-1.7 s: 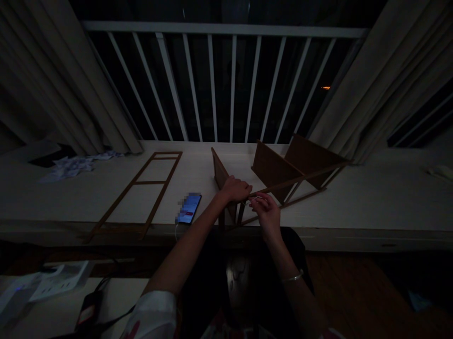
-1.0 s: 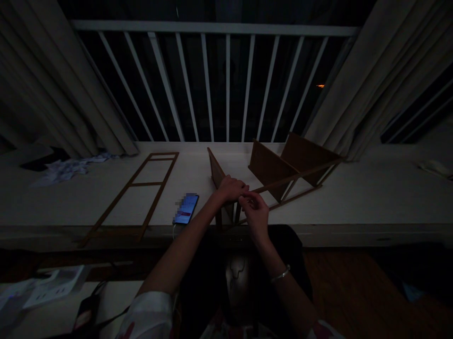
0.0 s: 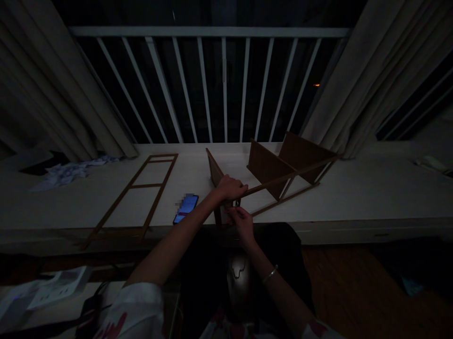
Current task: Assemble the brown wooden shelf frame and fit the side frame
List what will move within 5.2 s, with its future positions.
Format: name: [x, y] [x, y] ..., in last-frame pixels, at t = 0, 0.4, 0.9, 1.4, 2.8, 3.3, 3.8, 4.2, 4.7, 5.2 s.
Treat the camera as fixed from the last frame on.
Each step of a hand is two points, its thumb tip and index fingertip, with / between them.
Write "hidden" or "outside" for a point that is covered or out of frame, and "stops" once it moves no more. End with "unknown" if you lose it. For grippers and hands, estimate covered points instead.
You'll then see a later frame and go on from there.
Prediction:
small metal hex key: [232, 207] [237, 205] [243, 198] hidden [239, 206] [232, 208] [233, 204] [245, 199] [240, 208] [233, 209]
right hand: [233, 209]/[230, 211] [240, 207]/[239, 211] [249, 195]/[249, 198] [247, 194]/[243, 196] [244, 207]/[242, 209] [238, 209]/[232, 209] [238, 202]/[239, 203] [253, 194]/[253, 195] [249, 204]/[246, 208] [233, 212]/[231, 214]

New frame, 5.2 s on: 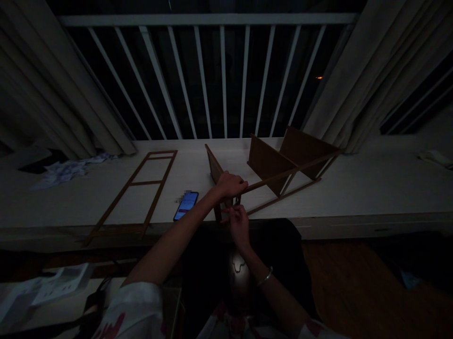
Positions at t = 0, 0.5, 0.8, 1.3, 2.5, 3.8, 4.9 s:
small metal hex key: [233, 206] [237, 203] [240, 201] [244, 197] hidden hidden [235, 195]
right hand: [232, 209]/[230, 210] [229, 202]/[229, 208] [243, 192]/[247, 195] [250, 197]/[250, 199] [241, 204]/[241, 208] [240, 198]/[235, 208] [239, 193]/[238, 202]

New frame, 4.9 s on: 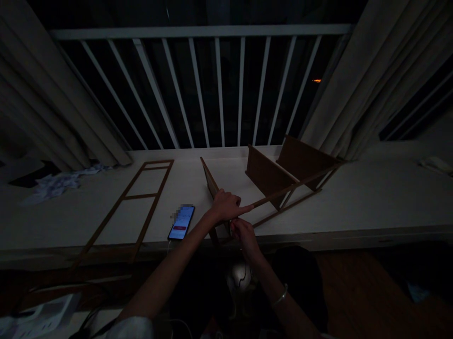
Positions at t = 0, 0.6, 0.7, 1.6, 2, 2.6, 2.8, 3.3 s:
brown wooden shelf assembly with three panels: [268, 184] [259, 177] [258, 179] [269, 176] [263, 179] [253, 179] [254, 179] [261, 182]

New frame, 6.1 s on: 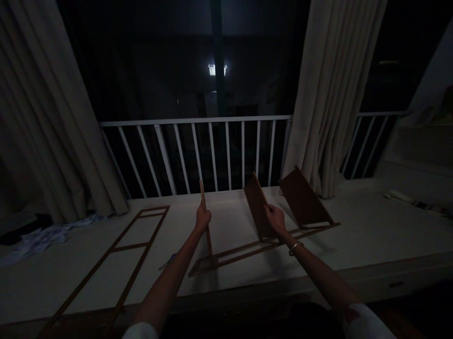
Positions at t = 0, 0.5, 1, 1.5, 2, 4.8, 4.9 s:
brown wooden shelf assembly with three panels: [260, 222] [263, 231] [262, 231] [257, 221] stops
left hand: [210, 211]/[208, 200] [205, 234]/[202, 222] [202, 240]/[201, 232] [203, 228]/[198, 220] [204, 271]/[197, 259] [202, 265]/[202, 256] [203, 265]/[201, 255]
right hand: [267, 207]/[266, 209] [273, 237]/[273, 231] [267, 246]/[268, 240] [261, 234]/[261, 230] [270, 257]/[271, 247] [267, 255]/[266, 245] [267, 255]/[267, 245]

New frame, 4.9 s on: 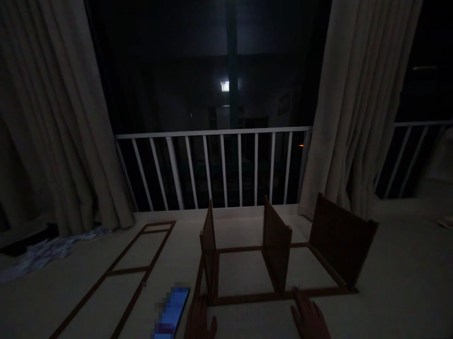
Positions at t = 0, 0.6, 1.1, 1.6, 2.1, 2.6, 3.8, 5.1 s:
left hand: [209, 316]/[207, 299] [213, 323]/[208, 302] [213, 325]/[208, 302] [212, 326]/[208, 301] [212, 321]/[207, 299] [210, 318]/[208, 301] [210, 308]/[206, 296] [209, 306]/[208, 295]
right hand: [297, 309]/[294, 292] [297, 315]/[296, 296] [297, 315]/[296, 296] [296, 314]/[292, 294] [294, 314]/[289, 293] [295, 312]/[289, 292] [295, 297]/[288, 284] [294, 296]/[288, 284]

